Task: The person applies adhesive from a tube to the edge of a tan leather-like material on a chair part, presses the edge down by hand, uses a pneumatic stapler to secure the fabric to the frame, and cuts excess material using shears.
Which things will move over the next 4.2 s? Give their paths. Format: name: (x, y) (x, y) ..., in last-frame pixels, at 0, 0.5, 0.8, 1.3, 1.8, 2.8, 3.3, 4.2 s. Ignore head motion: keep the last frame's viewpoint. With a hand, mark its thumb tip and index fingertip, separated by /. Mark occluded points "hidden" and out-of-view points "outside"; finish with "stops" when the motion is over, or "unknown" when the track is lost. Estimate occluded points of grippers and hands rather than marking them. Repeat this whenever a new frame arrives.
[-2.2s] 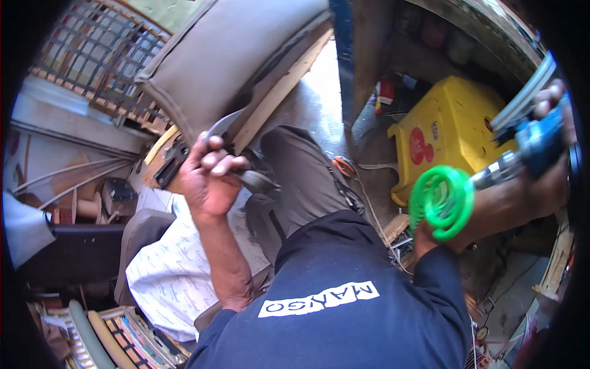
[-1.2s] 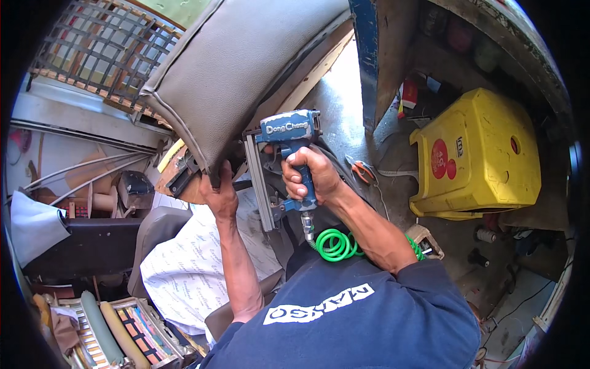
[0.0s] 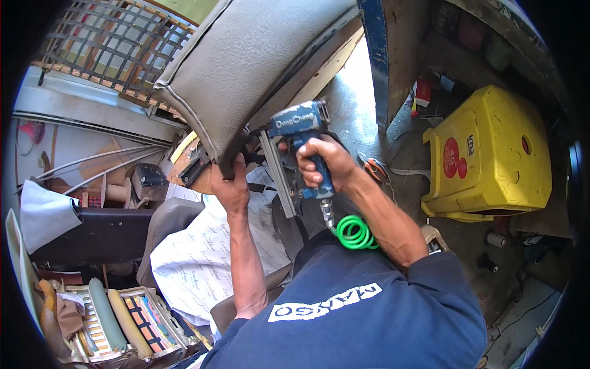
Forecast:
blue pneumatic stapler: (300, 146) (293, 154) (368, 145) (388, 165) stops
chair part with tan leather cover: (251, 66) (261, 60) (252, 56) (238, 72) (234, 62) (250, 52) (262, 53) (260, 48)
left hand: (242, 153)/(238, 149) (244, 154)/(234, 152) (248, 162)/(242, 163) (218, 137)/(210, 137) (223, 130)/(215, 128) (262, 145)/(255, 147) (252, 143)/(255, 146) (248, 147)/(241, 147)
right hand: (303, 150)/(284, 149) (313, 166)/(305, 139) (367, 153)/(377, 144) (274, 144)/(283, 125) (270, 129)/(267, 125) (268, 140)/(265, 135) (273, 133)/(272, 129) (401, 52)/(398, 55)

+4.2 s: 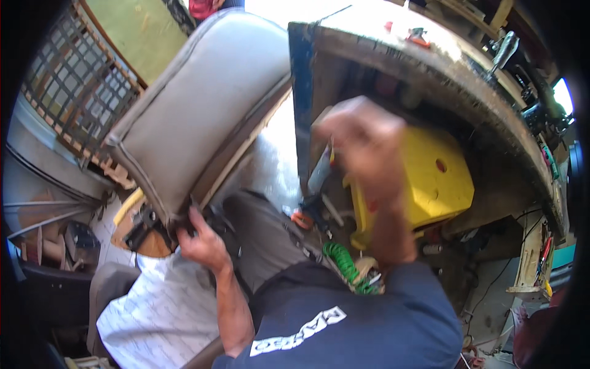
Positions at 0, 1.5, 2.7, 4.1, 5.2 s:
orange-handled shears: hidden (524, 123) (243, 209) (327, 232) (327, 232)
left hand: (190, 208)/(182, 209) (193, 201)/(182, 198) (217, 227)/(211, 226) (170, 240)/(163, 230) (199, 206)/(195, 205)
right hand: (331, 121)/(328, 123) (524, 97)/(519, 85) (253, 226)/(237, 217) (190, 210)/(199, 197) (209, 204)/(205, 195)

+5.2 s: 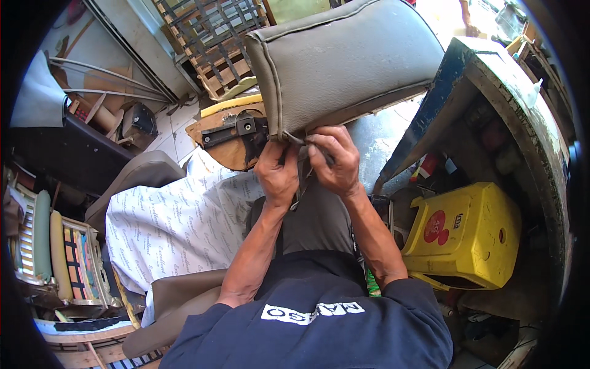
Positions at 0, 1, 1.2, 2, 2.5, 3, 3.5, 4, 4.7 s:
left hand: (295, 144)/(291, 141) (297, 149)/(293, 142) (297, 148)/(293, 140) (281, 151)/(272, 149) (289, 151)/(280, 149) (277, 158)/(272, 148) (280, 147)/(294, 133) (280, 152)/(287, 139) (280, 152)/(288, 139)
right hand: (309, 146)/(312, 136) (301, 155)/(298, 144) (301, 155)/(297, 143) (299, 143)/(301, 135) (298, 152)/(299, 141) (296, 158)/(292, 145) (304, 140)/(298, 135) (296, 141)/(307, 131) (292, 144)/(302, 139)

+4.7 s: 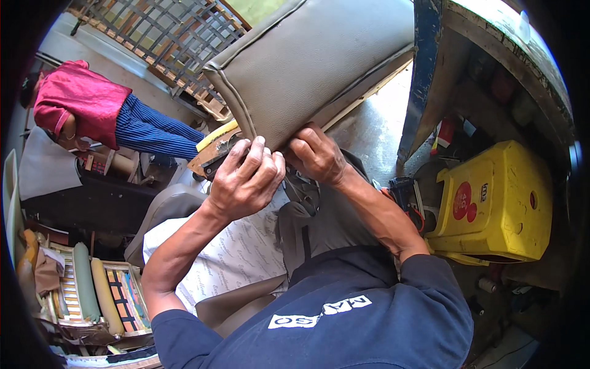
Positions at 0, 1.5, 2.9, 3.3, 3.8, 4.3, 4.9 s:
left hand: (273, 168)/(276, 154) (296, 149)/(292, 147) (269, 171)/(273, 157) stops
right hand: (289, 153)/(294, 147) (304, 147)/(301, 138) (298, 144)/(294, 136) (306, 147)/(302, 140) (293, 166)/(299, 152) (291, 166)/(295, 153) (300, 154)/(299, 148)

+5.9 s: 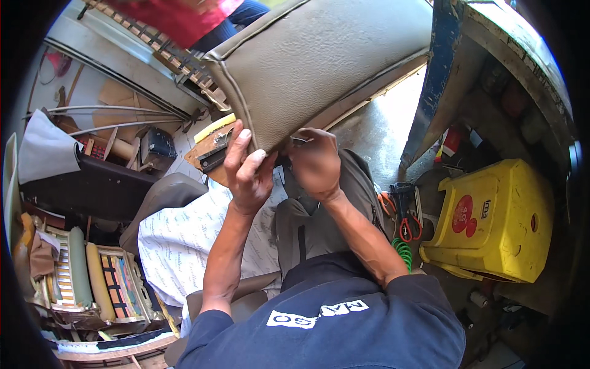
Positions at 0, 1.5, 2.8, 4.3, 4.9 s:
blue pneumatic stapler: (404, 201) (404, 201) (404, 201) (416, 193) (405, 200)
chair part with tan leather cover: (315, 65) (320, 69) (320, 55) (284, 22) (299, 46)
left hand: (273, 153)/(258, 153) (295, 153)/(281, 144) (294, 136)/(273, 133) (268, 86)/(251, 90) (252, 93)/(237, 98)
right hand: (292, 157)/(288, 140) (304, 145)/(301, 140) (310, 134)/(309, 133) (406, 197)/(409, 194) (393, 207)/(412, 198)

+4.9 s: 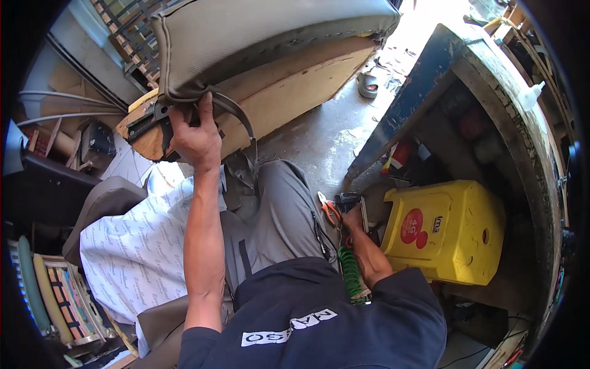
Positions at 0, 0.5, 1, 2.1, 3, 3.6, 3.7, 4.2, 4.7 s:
blue pneumatic stapler: (350, 207) (358, 183) (279, 135) (249, 118) (253, 108) (259, 121) (269, 122) (259, 112) (234, 105)
chair part with tan leather cover: (272, 46) (254, 26) (266, 20) (263, 15) (256, 10) (259, 12) (257, 11) stops
left hand: (209, 93)/(191, 96) (213, 89)/(197, 97) (223, 92)/(206, 96) (217, 94)/(206, 92) (221, 98)/(210, 98) (219, 81)/(205, 80) (218, 80)/(203, 78) (210, 77)/(198, 82) (210, 76)/(196, 83)
right hand: (339, 214)/(358, 205) (350, 185)/(353, 183) (277, 149)/(273, 113) (265, 113)/(235, 91) (271, 95)/(236, 86) (271, 129)/(256, 100) (270, 141)/(265, 110) (254, 132)/(255, 112) (247, 117)/(233, 82)

